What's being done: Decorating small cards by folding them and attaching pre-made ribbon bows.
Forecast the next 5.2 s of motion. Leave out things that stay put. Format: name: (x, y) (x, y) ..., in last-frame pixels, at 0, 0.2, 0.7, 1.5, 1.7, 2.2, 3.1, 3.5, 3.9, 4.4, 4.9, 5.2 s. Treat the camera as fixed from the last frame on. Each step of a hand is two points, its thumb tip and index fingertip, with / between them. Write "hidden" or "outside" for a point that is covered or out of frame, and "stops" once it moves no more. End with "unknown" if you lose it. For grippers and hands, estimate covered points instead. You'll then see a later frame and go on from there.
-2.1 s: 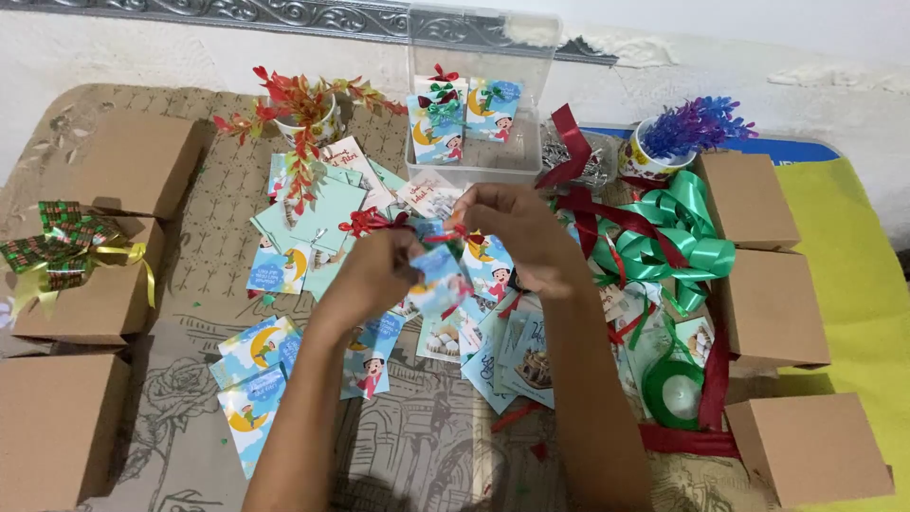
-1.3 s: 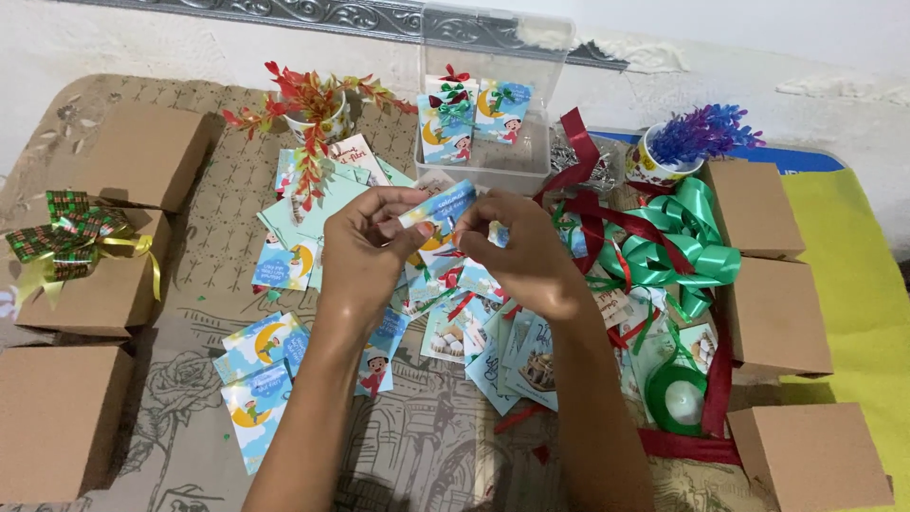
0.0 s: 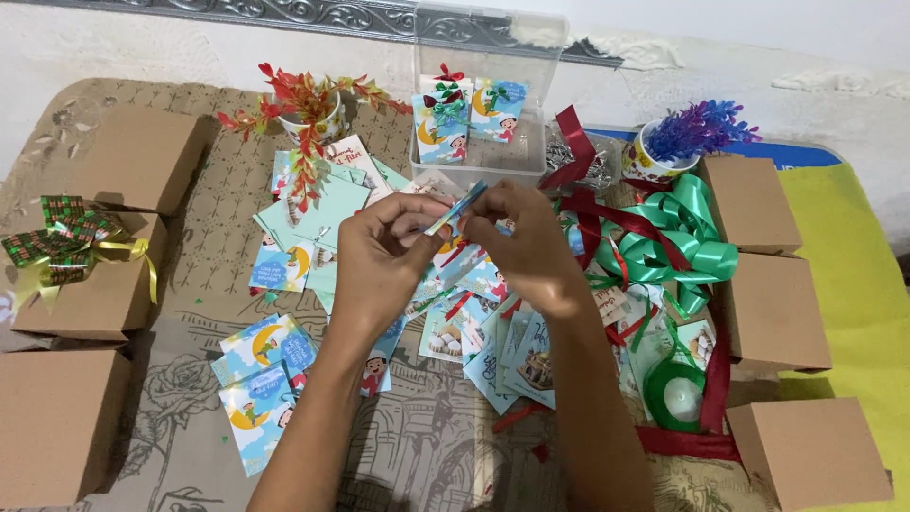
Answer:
blue illustrated greeting card: (454, 232) (452, 232) (460, 234) (442, 244) (439, 243) (445, 240) (448, 239) (445, 237) stops
small red ribbon bow: (454, 250) (454, 248) (450, 261) (448, 248) (442, 243) (446, 233) (445, 224) (446, 217) stops
left hand: (447, 232)/(452, 208) (442, 231)/(446, 208) (437, 241)/(456, 211) (429, 219)/(444, 216) (426, 208)/(438, 211) (425, 207)/(434, 200) (418, 203)/(418, 189) (415, 207)/(414, 189) (410, 201)/(410, 186) (410, 203)/(410, 187) (405, 220)/(425, 182) (420, 225)/(427, 186)
right hand: (468, 215)/(462, 231) (469, 214)/(465, 228) (474, 213)/(465, 223) (454, 219)/(450, 228) (452, 237)/(448, 234) (456, 221)/(451, 209) (459, 228)/(451, 187) (455, 228)/(464, 210) (446, 227)/(447, 193) (445, 221)/(448, 202) stops

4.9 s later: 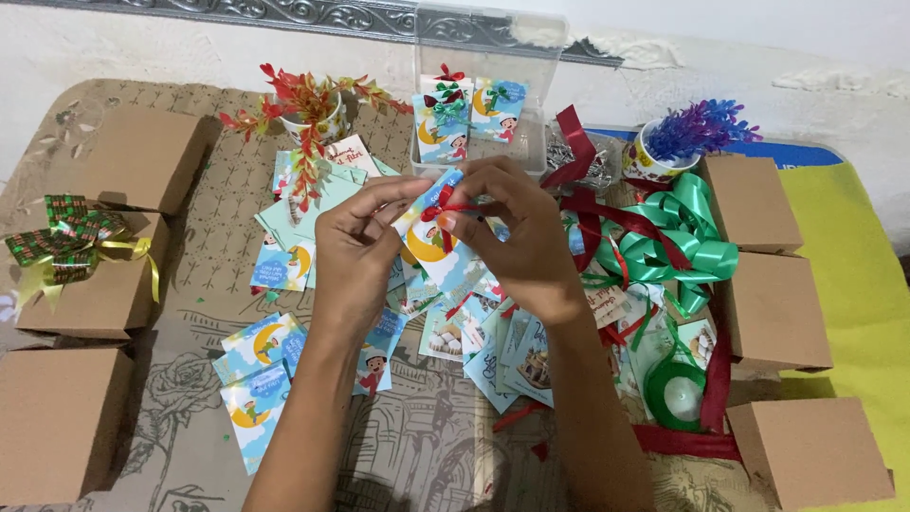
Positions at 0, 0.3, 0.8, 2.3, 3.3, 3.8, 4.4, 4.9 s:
small red ribbon bow: (439, 209) (443, 210) (439, 215) (433, 211) (433, 207) (432, 206) (428, 208) (416, 191)
left hand: (405, 219)/(424, 181) (419, 224)/(426, 185) (419, 217)/(429, 198) (424, 222)/(427, 197) (433, 221)/(426, 193) (434, 219)/(429, 189) (439, 219)/(435, 184) (424, 205)/(421, 180)
right hand: (449, 216)/(451, 201) (449, 217)/(450, 203) (444, 219)/(450, 209) (441, 216)/(444, 207) (441, 206)/(454, 200) (445, 210)/(467, 187) (459, 196)/(454, 171) (436, 216)/(433, 181)

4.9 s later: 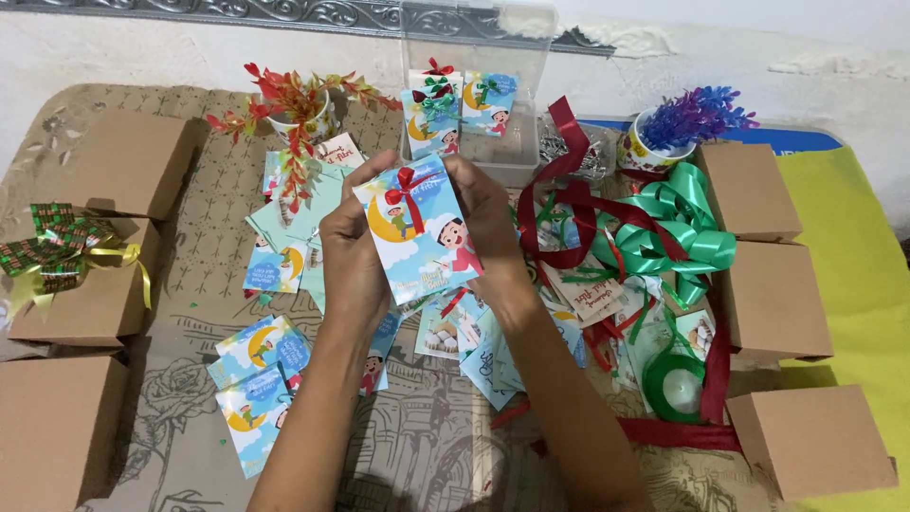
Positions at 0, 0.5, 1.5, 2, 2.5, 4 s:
blue illustrated greeting card: (418, 229) (407, 221) (405, 216) (398, 227) (394, 237) (395, 223)
small red ribbon bow: (404, 189) (393, 184) (399, 183) (394, 183) (386, 193) (381, 183)
left hand: (413, 203)/(410, 178) (388, 203)/(391, 191) (387, 205)/(400, 192) (392, 200)/(401, 183) (380, 205)/(380, 196) (387, 193)/(384, 195)
right hand: (425, 214)/(422, 178) (401, 210)/(422, 183) (409, 204)/(414, 191) (392, 212)/(407, 198) (406, 192)/(405, 181) (418, 203)/(401, 197)

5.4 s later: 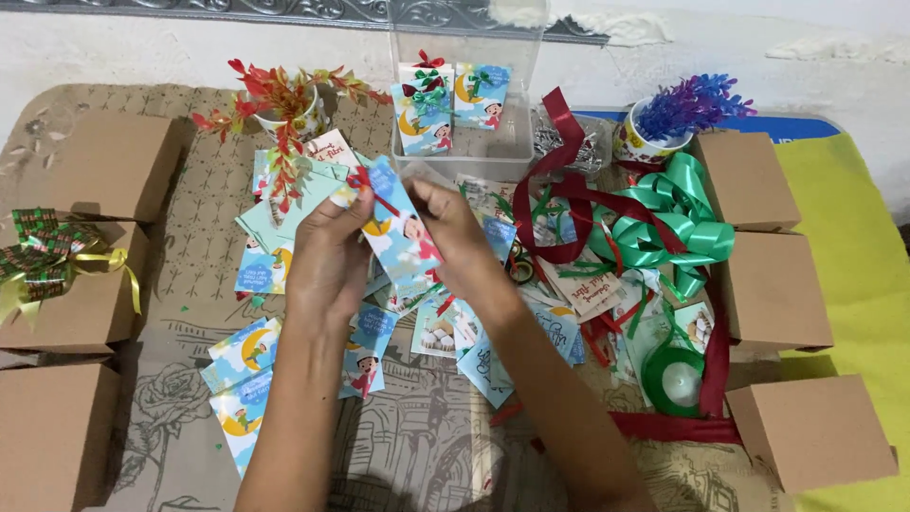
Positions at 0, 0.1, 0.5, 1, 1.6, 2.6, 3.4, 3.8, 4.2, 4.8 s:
blue illustrated greeting card: (397, 228) (380, 216) (380, 221) (393, 221) (395, 213) (395, 216) (394, 212) (393, 219) (393, 219) (398, 231)
small red ribbon bow: (363, 183) (349, 176) (355, 182) (375, 184) (399, 173) (398, 183) (394, 182) stops
left hand: (371, 190)/(380, 190) (350, 191)/(357, 196) (361, 186)/(365, 194) (376, 193)/(378, 194) (376, 190)/(396, 207) (369, 194)/(377, 188) (390, 190)/(385, 182) (364, 193)/(370, 191) (372, 195)/(371, 189) (375, 196)/(379, 201)
right hand: (391, 210)/(377, 193) (371, 212)/(373, 184) (386, 193)/(370, 196) (440, 168)/(433, 156) (406, 183)/(409, 175) (413, 178)/(406, 166) (407, 189)/(411, 201) (407, 196)/(405, 203) (411, 201)/(410, 204) (396, 189)/(415, 152)

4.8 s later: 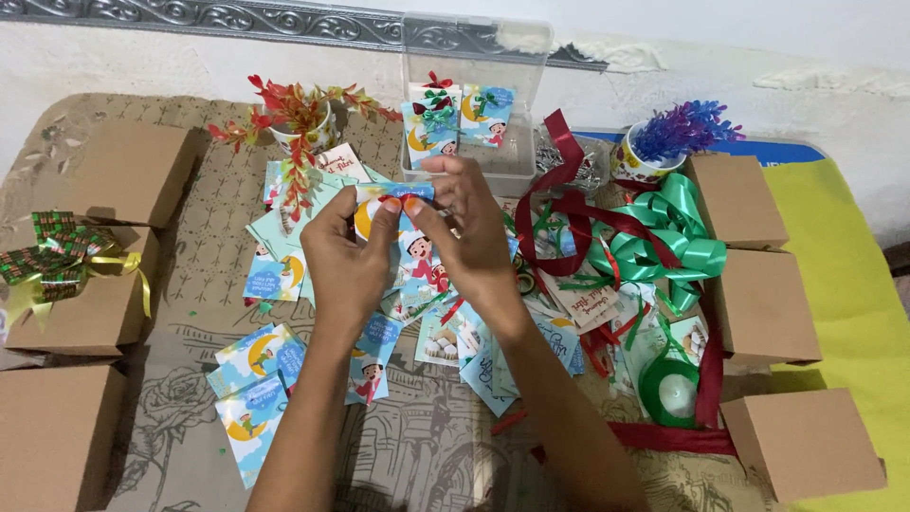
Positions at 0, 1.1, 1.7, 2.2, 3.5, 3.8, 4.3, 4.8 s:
small red ribbon bow: (401, 201) (412, 202) (409, 200) (416, 202) stops
left hand: (385, 209)/(389, 213) (389, 211)/(386, 199) (387, 210)/(383, 197) (403, 208)/(395, 190) stops
right hand: (409, 201)/(426, 167) (427, 202)/(428, 174) (412, 207)/(426, 172) (419, 201)/(424, 177) (421, 203)/(416, 194) (418, 204)/(409, 192) (415, 201)/(411, 194) (410, 206)/(407, 205)

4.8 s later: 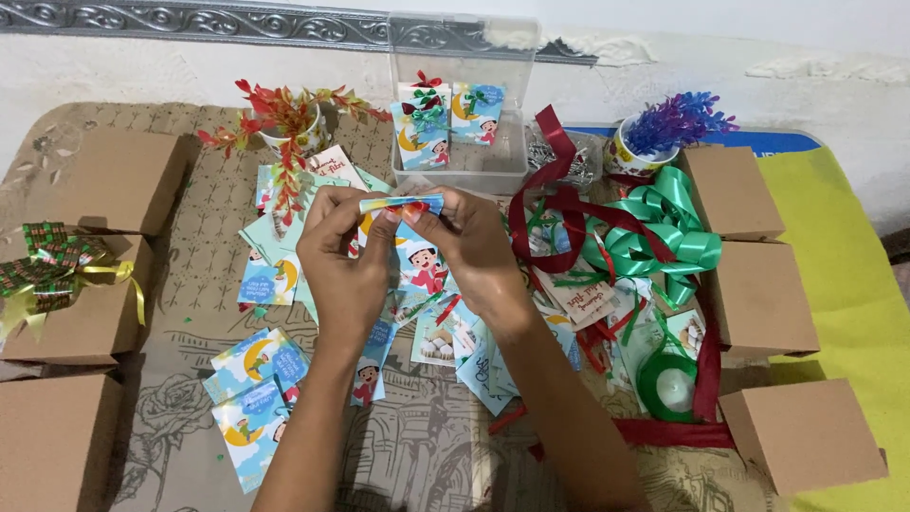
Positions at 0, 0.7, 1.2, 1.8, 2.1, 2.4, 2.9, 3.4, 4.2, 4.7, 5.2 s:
blue illustrated greeting card: (411, 246) (405, 240) (403, 237) (402, 234) (407, 238) (414, 245) (421, 249) (422, 237) (431, 242) (434, 242) (446, 226)
left hand: (388, 204)/(390, 189) (393, 206)/(392, 199) (394, 203)/(380, 177) (373, 204)/(380, 188) (385, 205)/(388, 192) (379, 210)/(391, 200) (387, 219)/(400, 199) (406, 222)/(418, 215) (414, 231)/(430, 241) (416, 232)/(433, 247) (418, 235)/(437, 231)
right hand: (399, 208)/(396, 206) (401, 206)/(402, 209) (440, 192)/(427, 173) (435, 185)/(425, 183) (442, 192)/(427, 191) (441, 194)/(428, 196) (445, 194)/(436, 198) (443, 217)/(437, 221) (446, 227)/(439, 231) (448, 226)/(443, 238) (464, 198)/(449, 207)

